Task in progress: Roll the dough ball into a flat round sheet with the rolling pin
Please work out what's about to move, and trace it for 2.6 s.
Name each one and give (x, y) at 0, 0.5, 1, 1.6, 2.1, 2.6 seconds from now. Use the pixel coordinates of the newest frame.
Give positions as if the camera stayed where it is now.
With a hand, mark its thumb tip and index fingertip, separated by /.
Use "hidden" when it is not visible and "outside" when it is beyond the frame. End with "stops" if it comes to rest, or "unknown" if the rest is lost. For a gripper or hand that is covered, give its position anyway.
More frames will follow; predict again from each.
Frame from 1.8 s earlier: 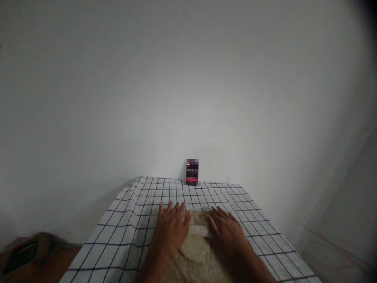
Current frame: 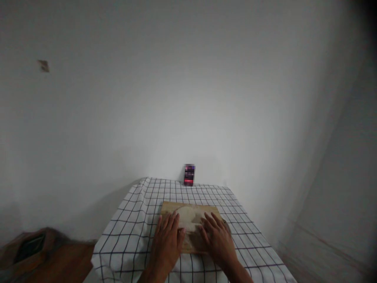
wooden rolling pin: (190, 227) (191, 214) (189, 205) (195, 194) stops
left hand: (182, 229)/(184, 216) (184, 200)/(182, 196) unknown
right hand: (201, 226)/(199, 219) (199, 203)/(198, 206) (198, 195)/(198, 201) (199, 200)/(203, 202) (200, 194)/(205, 199) (199, 196)/(204, 201)

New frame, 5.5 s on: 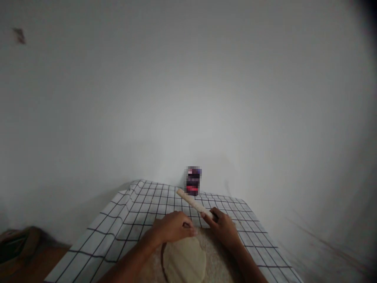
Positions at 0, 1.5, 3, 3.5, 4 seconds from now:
wooden rolling pin: (199, 207) (195, 246) (197, 259) (194, 236) (193, 243)
right hand: (203, 212)/(209, 220) (202, 222)/(198, 227) (208, 250)/(202, 232) (203, 218)/(198, 213) (203, 229)/(200, 221)

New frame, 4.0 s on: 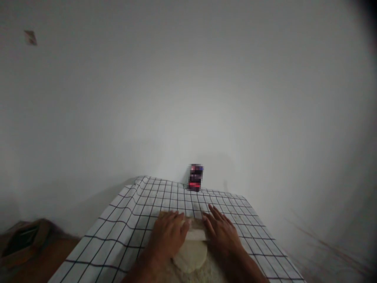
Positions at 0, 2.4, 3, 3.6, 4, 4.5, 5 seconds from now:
wooden rolling pin: (195, 235) (195, 252) (195, 244) (195, 235) (195, 263) (194, 238) (194, 275)
left hand: (187, 220)/(185, 218) (183, 246)/(186, 229) (182, 239)/(186, 225) (183, 219)/(185, 212) (184, 272)/(188, 239) (181, 223)/(183, 218) (182, 276)/(187, 245)

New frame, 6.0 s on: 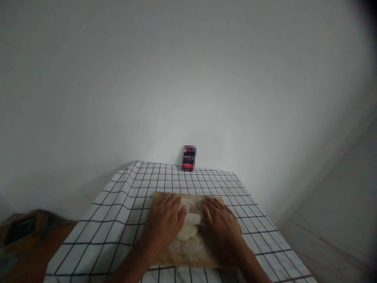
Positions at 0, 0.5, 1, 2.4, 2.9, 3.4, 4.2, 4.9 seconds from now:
wooden rolling pin: (191, 219) (191, 228) (189, 205) (184, 210) (184, 206) (185, 223) (179, 200) (183, 231)
left hand: (183, 207)/(183, 199) (183, 222)/(187, 210) (180, 188)/(181, 190) (176, 201)/(175, 199) (172, 194)/(172, 196) (175, 225)/(177, 212) (167, 185)/(168, 187) (170, 206)/(175, 208)
right hand: (206, 208)/(201, 206) (206, 225)/(201, 215) (199, 185)/(198, 192) (190, 190)/(187, 190) (189, 191)/(187, 192) (196, 221)/(194, 209) (188, 186)/(187, 188) (197, 234)/(197, 223)

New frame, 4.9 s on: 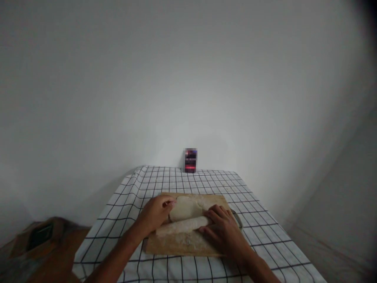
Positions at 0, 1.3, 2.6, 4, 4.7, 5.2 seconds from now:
left hand: (175, 203)/(179, 205) (176, 205)/(185, 203) (179, 206)/(186, 205) (174, 206)/(187, 198) (178, 207)/(189, 202) (188, 200)/(187, 200)
right hand: (200, 228)/(200, 218) (204, 234)/(202, 225) (204, 234)/(202, 226) (204, 233)/(202, 224) stops

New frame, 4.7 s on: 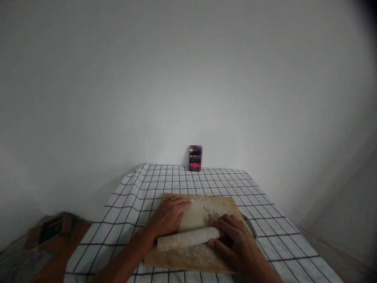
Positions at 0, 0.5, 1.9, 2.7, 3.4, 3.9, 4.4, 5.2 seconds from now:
wooden rolling pin: (193, 237) (193, 237) (193, 234) (216, 202) (221, 198) (203, 219) (202, 210) (197, 202)
left hand: (181, 211)/(193, 205) (192, 203)/(191, 202) (188, 197)/(193, 200) (192, 226)/(194, 215) (184, 179)/(180, 191) (194, 207)/(196, 196) (189, 194)/(189, 186) (187, 179)/(185, 181)
right hand: (210, 240)/(208, 230) (209, 240)/(208, 230) (210, 239)/(208, 231) (230, 217)/(225, 216) (234, 213)/(227, 216) (215, 208)/(218, 212) (211, 194)/(207, 191) (205, 181)/(205, 189)

